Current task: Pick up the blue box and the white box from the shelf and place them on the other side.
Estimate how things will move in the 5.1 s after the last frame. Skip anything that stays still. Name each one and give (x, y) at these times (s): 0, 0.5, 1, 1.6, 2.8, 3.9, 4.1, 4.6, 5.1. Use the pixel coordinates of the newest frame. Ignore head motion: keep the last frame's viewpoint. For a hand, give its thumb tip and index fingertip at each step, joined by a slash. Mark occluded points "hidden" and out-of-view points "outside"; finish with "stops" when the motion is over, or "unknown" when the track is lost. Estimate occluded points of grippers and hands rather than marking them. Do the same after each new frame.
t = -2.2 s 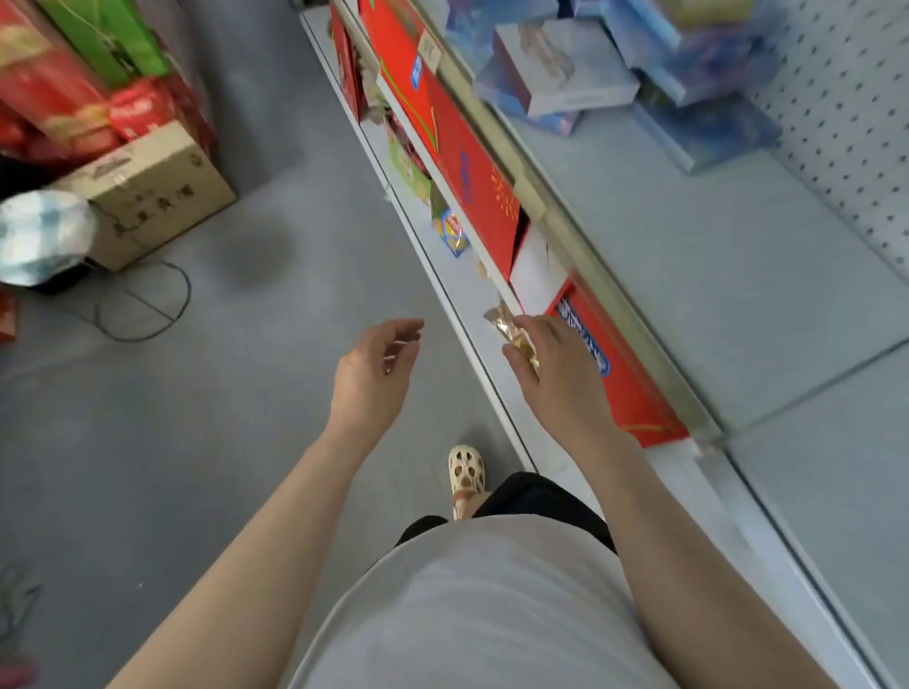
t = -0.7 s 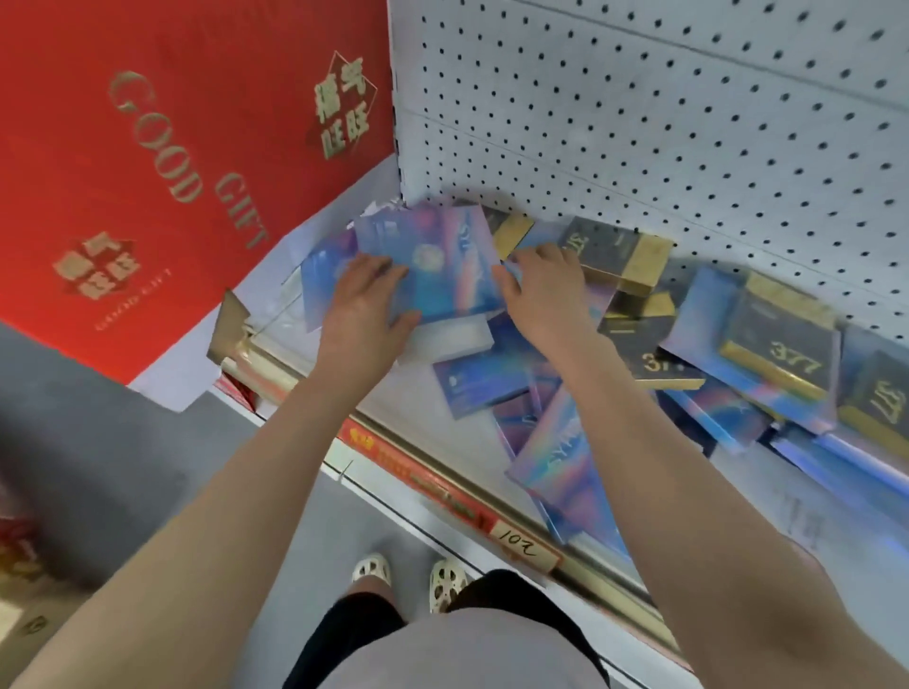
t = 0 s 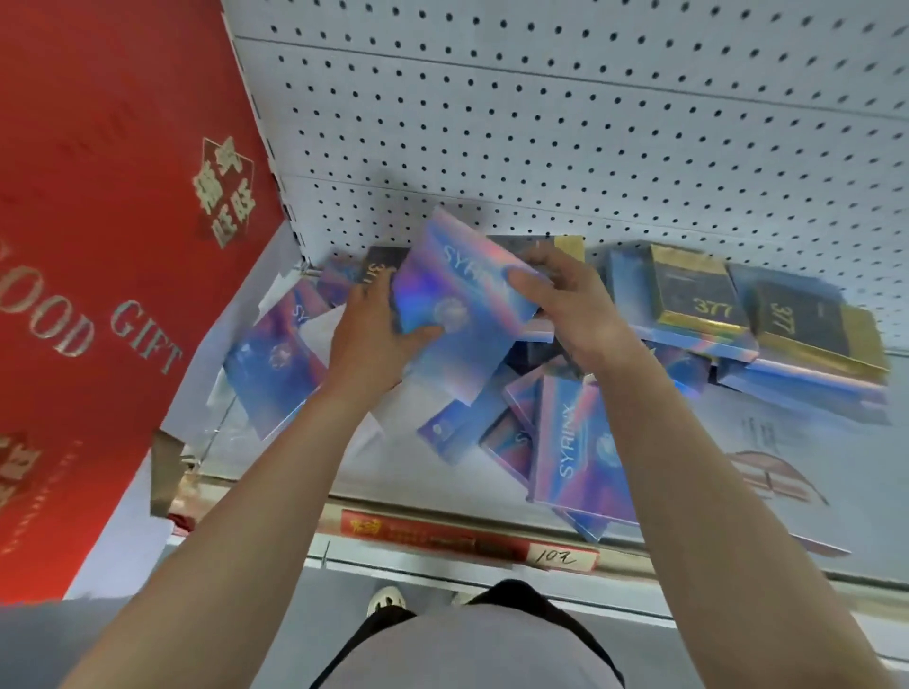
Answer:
blue holographic SYRINX box: (457, 303) (344, 254) (342, 271) (549, 365) outside outside outside outside outside
white box with red corner: (412, 398) (412, 398) (458, 337) (725, 411) outside outside outside outside outside
left hand: (441, 330)/(397, 273) (320, 287)/(312, 295) (307, 288)/(308, 289) (499, 348)/(499, 354) outside outside outside outside outside
right hand: (510, 274)/(509, 268) (424, 362)/(453, 317) (487, 324)/(493, 332) (755, 449)/(761, 443) outside outside outside outside outside

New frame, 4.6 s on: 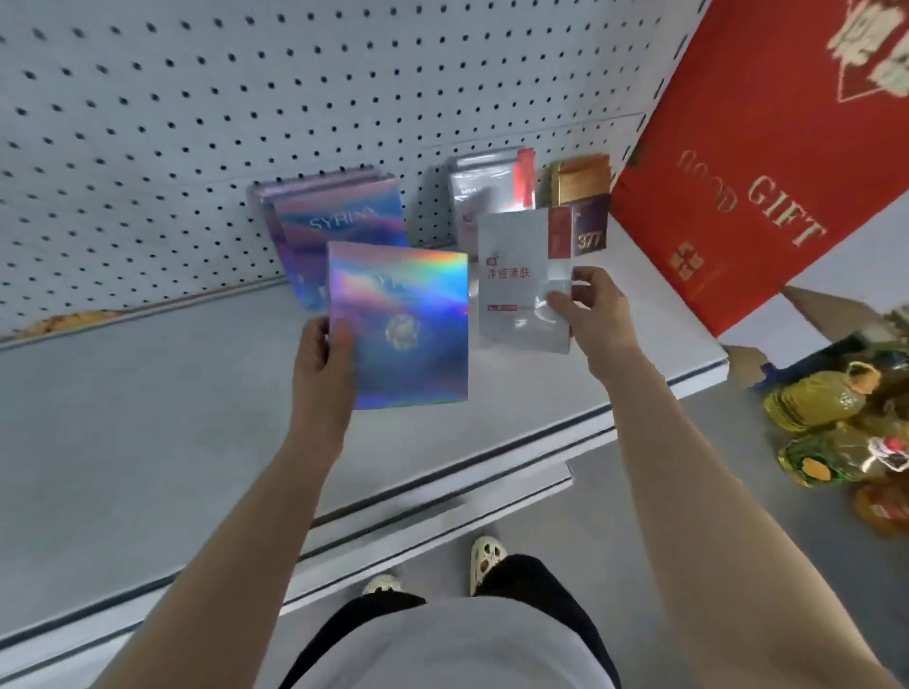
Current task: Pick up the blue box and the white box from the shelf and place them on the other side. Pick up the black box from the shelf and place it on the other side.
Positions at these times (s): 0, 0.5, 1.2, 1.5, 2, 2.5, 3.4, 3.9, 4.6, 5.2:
blue holographic SYRINX box: (399, 325) (426, 319) (360, 305) (338, 274) (338, 270) (343, 260) stops
white box with red corner: (524, 280) (504, 249) (509, 241) stops
left hand: (341, 323)/(353, 336) (374, 321)/(385, 327) (328, 341)/(294, 303) (308, 312)/(268, 274) (299, 307)/(259, 273) (99, 528)/(103, 495) outside outside unknown
right hand: (551, 296)/(563, 279) (519, 261)/(537, 239) (377, 262)/(385, 235) (355, 236)/(364, 204) (368, 233)/(362, 202) (235, 405)/(224, 388) outside outside unknown

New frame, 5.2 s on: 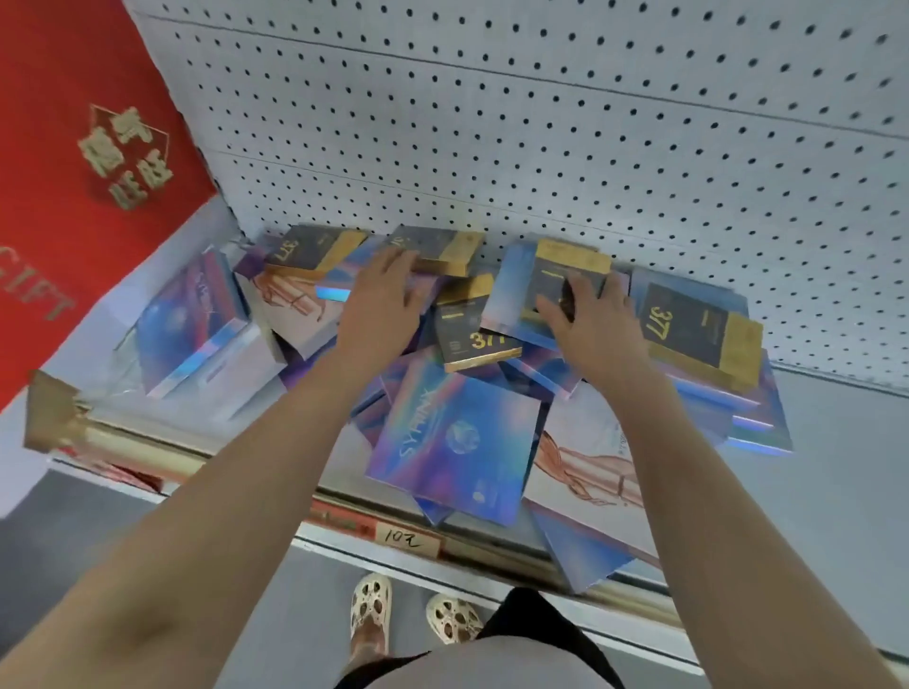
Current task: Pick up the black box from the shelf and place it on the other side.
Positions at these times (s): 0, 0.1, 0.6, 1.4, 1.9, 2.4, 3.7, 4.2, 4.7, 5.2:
black and gold 377 box: (438, 249) (438, 249) (411, 286) (414, 289) (567, 441) outside outside outside outside outside
black and gold 377 box: (568, 280) (568, 280) (548, 278) (559, 284) (717, 576) outside outside outside outside outside
left hand: (414, 291)/(408, 259) (422, 272)/(407, 237) (398, 312)/(383, 291) (383, 272)/(381, 291) (542, 431)/(543, 436) outside outside outside outside outside
right hand: (545, 302)/(571, 284) (547, 302)/(571, 285) (520, 282)/(590, 251) (571, 274)/(573, 300) (786, 615)/(756, 601) outside outside outside outside outside

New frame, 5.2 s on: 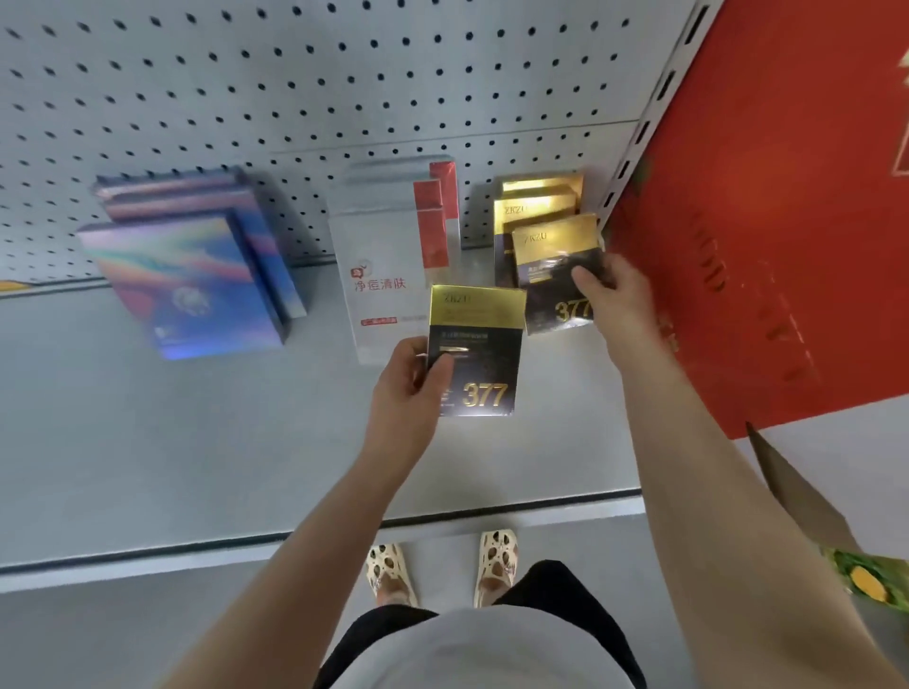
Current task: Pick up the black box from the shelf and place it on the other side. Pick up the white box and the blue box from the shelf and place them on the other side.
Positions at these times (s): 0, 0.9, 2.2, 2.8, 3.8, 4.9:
black and gold 377 box: (476, 351) (538, 295) hidden hidden hidden hidden
black and gold 377 box: (558, 273) (546, 228) hidden hidden hidden hidden
left hand: (448, 358)/(446, 344) (523, 339)/(516, 300) outside outside outside outside
right hand: (578, 270)/(578, 260) (556, 279)/(565, 241) outside outside outside outside

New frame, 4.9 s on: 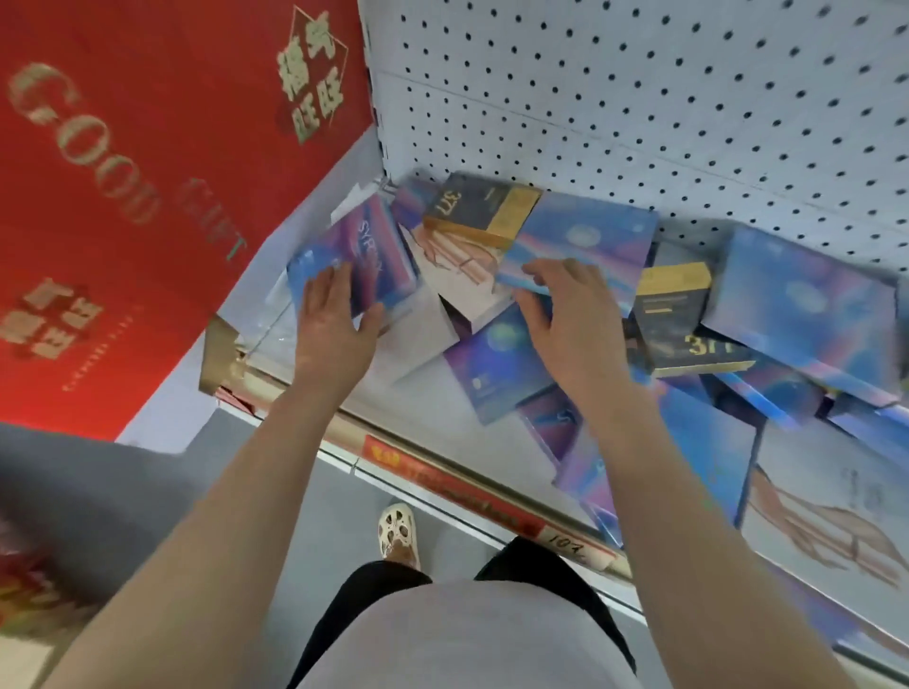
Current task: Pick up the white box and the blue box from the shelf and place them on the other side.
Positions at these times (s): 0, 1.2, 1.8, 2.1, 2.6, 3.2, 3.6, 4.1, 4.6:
blue holographic SYRINX box: (355, 263) (451, 292) (620, 235) (640, 233) (709, 448) outside outside hidden hidden
white box with red corner: (412, 334) (393, 296) (477, 298) (477, 298) (501, 362) outside outside outside outside
left hand: (375, 303)/(342, 267) (390, 329)/(359, 297) (463, 292)/(448, 257) (449, 274)/(437, 254) (470, 312)/(482, 311) (758, 658)/(739, 672) outside outside outside
right hand: (526, 290)/(531, 273) (520, 241)/(531, 247) (663, 228)/(705, 203) (676, 235)/(695, 260) (802, 446)/(806, 450) outside outside unknown

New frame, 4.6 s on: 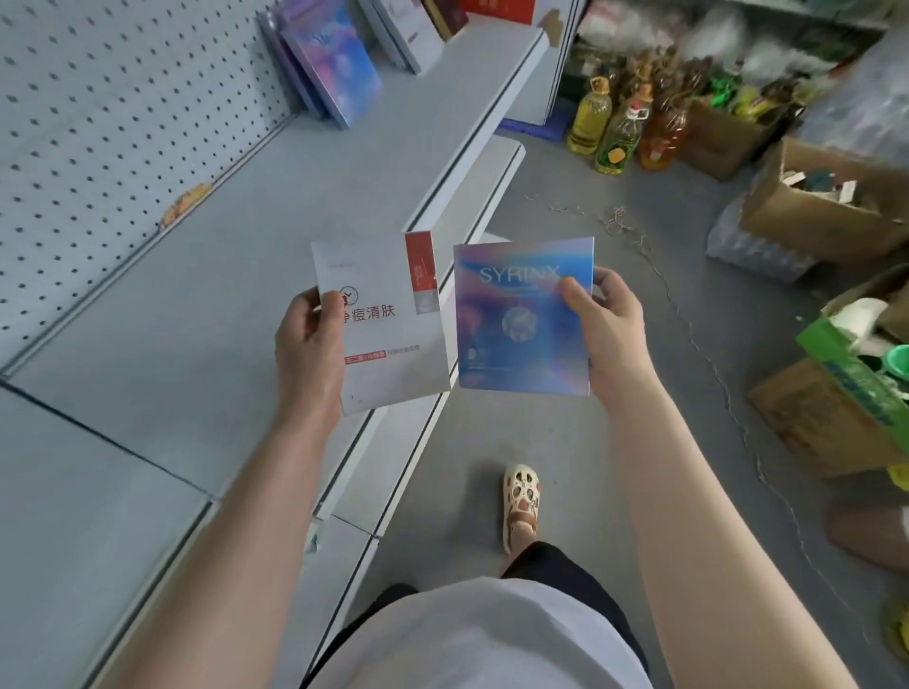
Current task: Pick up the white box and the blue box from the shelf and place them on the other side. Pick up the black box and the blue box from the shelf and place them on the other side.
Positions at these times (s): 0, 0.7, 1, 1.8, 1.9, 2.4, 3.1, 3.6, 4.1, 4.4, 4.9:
blue holographic SYRINX box: (523, 317) (458, 79) (403, 59) (353, 68) (357, 57) (358, 48) (358, 48) (358, 48) hidden hidden hidden
white box with red corner: (382, 320) (388, 109) (359, 70) (390, 31) (395, 25) (442, 2) outside outside hidden hidden hidden
left hand: (332, 290)/(345, 298) (339, 120)/(349, 128) (309, 90)/(319, 97) (347, 65)/(347, 65) (354, 60)/(352, 58) (433, 44)/(409, 35) (423, 38)/(399, 28) (405, 83)/(397, 76) (420, 355)/(404, 341) (417, 528)/(395, 515) outside
right hand: (564, 285)/(565, 281) (477, 37)/(477, 40) (414, 17)/(417, 20) (357, 31)/outside (363, 11)/outside outside (410, 3)/outside (411, 41)/(395, 29) (390, 276)/(369, 284) (350, 439)/(329, 451) outside

